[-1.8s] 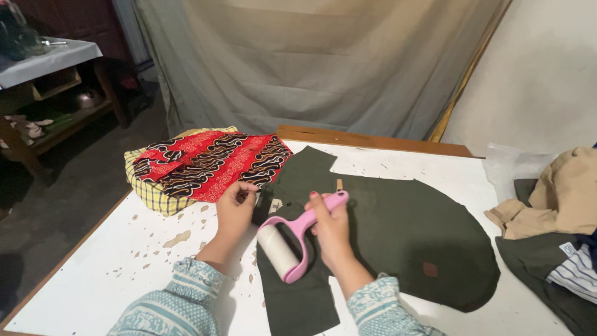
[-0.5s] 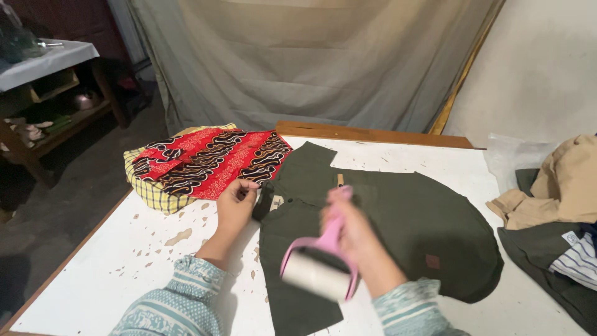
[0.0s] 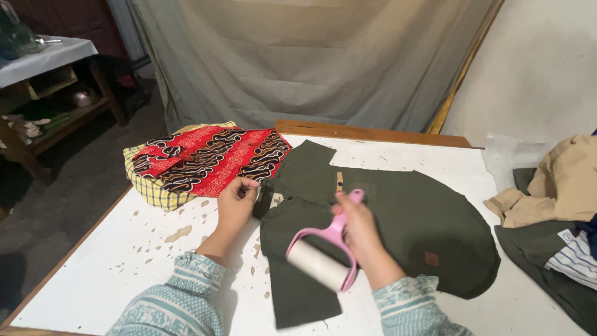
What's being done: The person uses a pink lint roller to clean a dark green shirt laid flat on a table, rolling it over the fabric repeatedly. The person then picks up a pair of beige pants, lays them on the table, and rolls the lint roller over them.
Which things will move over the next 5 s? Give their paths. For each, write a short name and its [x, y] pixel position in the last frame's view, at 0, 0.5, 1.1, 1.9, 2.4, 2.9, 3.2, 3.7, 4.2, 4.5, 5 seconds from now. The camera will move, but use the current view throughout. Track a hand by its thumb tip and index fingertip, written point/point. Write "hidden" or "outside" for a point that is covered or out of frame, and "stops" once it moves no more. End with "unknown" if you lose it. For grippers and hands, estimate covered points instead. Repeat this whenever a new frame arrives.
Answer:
pink lint roller: [328, 243] [334, 235] [421, 194] [357, 177] [317, 155] [313, 152] [340, 162] [340, 165] [330, 165] [312, 160] [311, 160]
left hand: [255, 187]/[257, 185] [254, 188]/[255, 186] [267, 192]/[268, 189] [275, 201]/[275, 192] [277, 205]/[273, 189] [282, 205]/[279, 190] [280, 206]/[285, 191] [282, 205]/[284, 193] stops
right hand: [341, 195]/[339, 200] [348, 189]/[346, 195] [474, 185]/[460, 184] [382, 175]/[381, 175] [339, 159]/[338, 156] [329, 158]/[330, 156] [362, 153]/[359, 156] [364, 151]/[358, 157] [350, 151]/[346, 158] [330, 151]/[326, 156] [326, 149]/[325, 153]

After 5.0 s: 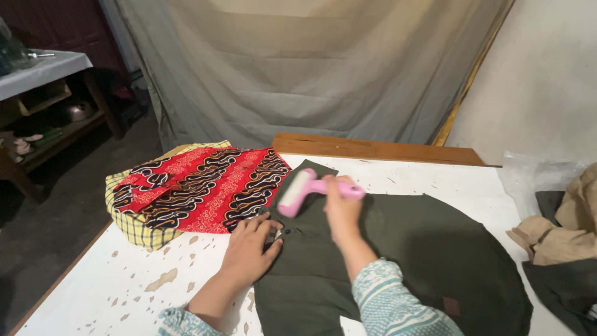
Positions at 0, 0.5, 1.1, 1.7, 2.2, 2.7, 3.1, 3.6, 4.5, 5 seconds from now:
pink lint roller: [312, 189] [336, 195] [386, 209] [402, 213] [425, 218] [475, 234] [467, 231] [447, 235] outside [528, 230]
dark green shirt: [377, 255] [377, 255] [377, 255] [377, 255] [382, 264] [391, 264] [297, 179] [223, 194] [137, 236] [137, 236]
beige pants: [567, 226] [567, 226] [567, 226] [567, 226] [567, 226] [567, 226] [567, 226] [567, 226] [589, 216] [502, 214]
left hand: [280, 243]/[278, 227] [279, 244]/[277, 226] [281, 244]/[276, 227] [286, 251]/[270, 227] [289, 244]/[271, 212] [306, 238]/[316, 198] [206, 143]/[205, 104] [206, 207]/[185, 181] [542, 297]/[535, 258] [404, 192]/[400, 202]
right hand: [329, 177]/[328, 180] [353, 180]/[351, 186] [412, 198]/[408, 207] [431, 202]/[429, 210] [458, 207]/[456, 217] [520, 223]/[510, 227] [517, 220]/[507, 227] [497, 202]/[489, 213] outside [481, 198]/[483, 190]

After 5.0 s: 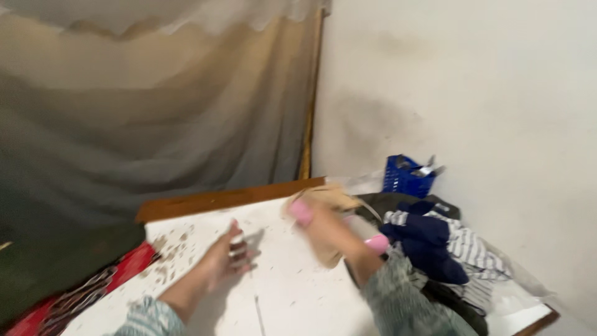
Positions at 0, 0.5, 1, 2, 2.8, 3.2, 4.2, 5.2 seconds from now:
pink lint roller: [336, 227] [279, 267] [223, 229] [260, 271] [358, 257] [360, 257] [320, 276] [303, 237]
beige pants: [325, 219] [259, 309] [195, 265] [222, 217] [220, 284] [228, 279] outside [206, 265]
left hand: [239, 225]/[248, 233] [201, 242]/[212, 243] [178, 169]/[176, 170] [150, 212]/[159, 198] [139, 313]/[124, 308] [156, 308]/[146, 297] [59, 331]/outside [107, 287]/[104, 298]
right hand: [301, 212]/[304, 206] [213, 285]/[225, 288] [175, 198]/[181, 197] [153, 331]/[172, 263] [311, 261]/[315, 255] [317, 254]/[317, 248] [270, 291]/[271, 295] [276, 247]/[292, 246]

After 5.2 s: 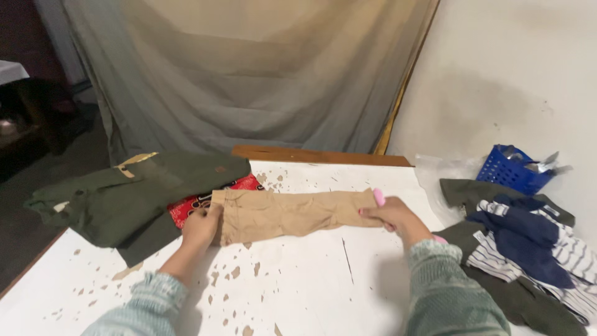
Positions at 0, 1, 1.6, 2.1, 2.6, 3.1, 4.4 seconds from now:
pink lint roller: [392, 209] [389, 191] [387, 216] [401, 217] [390, 211] [385, 208] [364, 198]
left hand: [219, 208]/[213, 217] [230, 218]/[206, 210] [226, 217]/[207, 211] [222, 217]/[208, 214] [219, 216]/[208, 214] [221, 215]/[207, 212] [235, 220]/[229, 205]
right hand: [363, 212]/[377, 215] [417, 151]/[404, 167] [418, 191]/[409, 197] [428, 196]/[421, 198] [413, 191]/[407, 198] [406, 193]/[403, 197] [409, 182]/[393, 188]

